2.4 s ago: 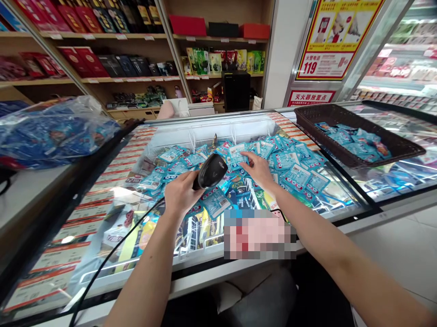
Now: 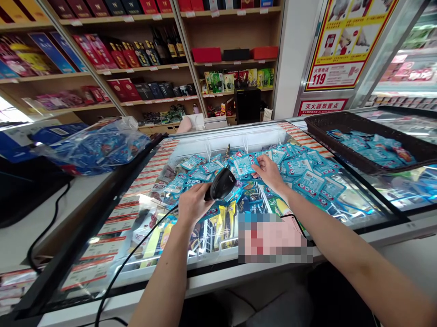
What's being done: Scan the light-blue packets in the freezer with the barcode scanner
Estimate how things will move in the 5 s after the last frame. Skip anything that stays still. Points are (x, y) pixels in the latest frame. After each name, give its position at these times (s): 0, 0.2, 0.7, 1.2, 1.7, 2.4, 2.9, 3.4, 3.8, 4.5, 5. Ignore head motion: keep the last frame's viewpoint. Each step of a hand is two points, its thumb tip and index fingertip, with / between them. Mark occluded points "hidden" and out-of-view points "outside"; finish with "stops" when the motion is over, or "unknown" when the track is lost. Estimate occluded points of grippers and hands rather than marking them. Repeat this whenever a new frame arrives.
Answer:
black corded barcode scanner: (221, 184) (222, 185) (223, 185) (224, 185) (225, 186) (216, 180) (208, 176) (196, 178) (185, 177) (186, 177) (190, 178)
left hand: (213, 195)/(213, 186) (213, 196)/(213, 187) (214, 196)/(214, 187) (215, 196)/(215, 187) (216, 196)/(216, 187) (210, 192)/(207, 183) (202, 191)/(199, 182) (190, 191)/(187, 181) (181, 190)/(176, 182) (182, 191)/(177, 185) (185, 192)/(180, 184)
right hand: (252, 164)/(256, 163) (252, 165)/(256, 163) (251, 165)/(257, 163) (251, 165)/(257, 163) (253, 164)/(259, 162) (255, 163)/(259, 154) (252, 167)/(254, 160) (241, 180)/(237, 174) (237, 174)/(236, 168) (219, 178)/(218, 167) (226, 173)/(227, 173)

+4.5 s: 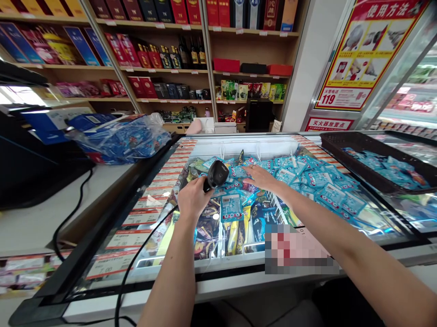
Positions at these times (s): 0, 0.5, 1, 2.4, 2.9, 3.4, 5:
black corded barcode scanner: (216, 175) (219, 176) (231, 182) (243, 185) (237, 183) (235, 184) (237, 198)
light-blue packet: (238, 172) (244, 174) (261, 177) (263, 174) (264, 175) (267, 176) hidden
light-blue packet: (231, 207) (231, 207) (231, 207) (231, 207) (231, 207) (231, 207) (250, 182)
left hand: (212, 188)/(207, 181) (214, 190)/(209, 181) (222, 194)/(222, 184) (235, 196)/(234, 188) (229, 194)/(229, 186) (227, 196)/(226, 186) (229, 214)/(226, 201)
right hand: (244, 180)/(242, 169) (252, 176)/(251, 176) (268, 176)/(268, 167) (270, 175)/(269, 166) (271, 175)/(271, 163) (262, 188)/(259, 183) (254, 194)/(258, 179)

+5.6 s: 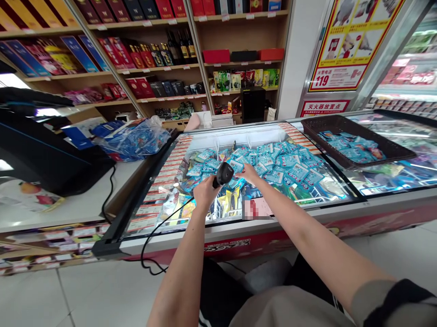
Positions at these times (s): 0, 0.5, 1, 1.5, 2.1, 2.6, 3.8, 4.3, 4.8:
black corded barcode scanner: (223, 174) (223, 175) (223, 174) (217, 171) (215, 167) (207, 166) (209, 168) (216, 171) (218, 171)
left hand: (221, 185)/(216, 179) (221, 185)/(216, 180) (220, 185)/(216, 179) (215, 181)/(211, 175) (213, 177)/(209, 170) (205, 175)/(200, 169) (204, 177)/(202, 171) (209, 180)/(209, 172) (211, 180)/(211, 173)

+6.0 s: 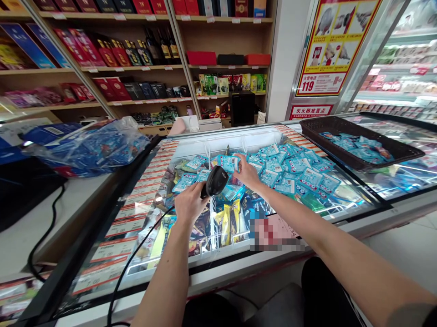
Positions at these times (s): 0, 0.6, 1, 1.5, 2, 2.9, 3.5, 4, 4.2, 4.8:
light-blue packet: hidden hidden (228, 173) (229, 173) (229, 165) (228, 166) (229, 164) (231, 164) stops
right hand: (237, 171)/(236, 156) (242, 168)/(237, 159) (227, 176)/(230, 173) (226, 179)/(231, 173) (236, 164)/(237, 163) (236, 164)/(237, 162) (238, 162)/(239, 160) (240, 161)/(240, 158) (241, 161)/(239, 159) (239, 167)/(235, 165)

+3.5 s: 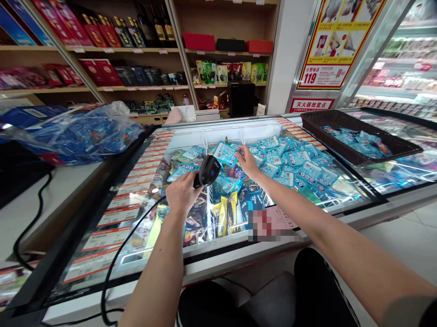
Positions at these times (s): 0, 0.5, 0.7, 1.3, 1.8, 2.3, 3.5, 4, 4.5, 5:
black corded barcode scanner: (208, 171) (207, 170) (207, 170) (207, 170) (200, 168) (201, 167) (203, 168) (203, 168) (204, 168) (208, 170)
light-blue packet: hidden hidden hidden hidden (218, 166) (220, 166) (221, 167) (222, 166) (226, 161) (227, 159)
right hand: (236, 153)/(237, 152) (238, 152)/(238, 149) (239, 152)/(237, 150) (237, 159)/(233, 157) (222, 175)/(217, 171) (220, 171)/(226, 163) (222, 168)/(225, 160) (220, 172)/(221, 160) (225, 169)/(229, 153) unknown

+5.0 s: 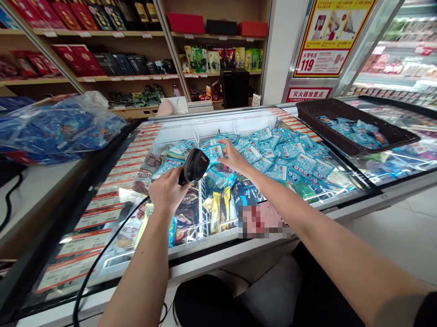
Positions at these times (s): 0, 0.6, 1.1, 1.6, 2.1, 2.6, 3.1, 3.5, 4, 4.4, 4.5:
black corded barcode scanner: (195, 166) (196, 166) (201, 167) (199, 166) (184, 162) (182, 161) (173, 160) (176, 161) (179, 163) (184, 165) (187, 167)
light-blue packet: (212, 154) (213, 153) (214, 152) (214, 152) (218, 147) (217, 146) (217, 146) (217, 146) (217, 146) hidden hidden
light-blue packet: hidden hidden hidden hidden hidden hidden (190, 174) (198, 168) (204, 165) (210, 155) (211, 153)
left hand: (188, 179)/(183, 170) (190, 179)/(185, 170) (193, 181)/(190, 170) (192, 179)/(188, 170) (181, 177)/(173, 167) (180, 176)/(171, 167) (174, 174)/(163, 168) (175, 176)/(166, 168) (176, 178)/(169, 169) (180, 179)/(174, 170) (182, 180)/(176, 171)

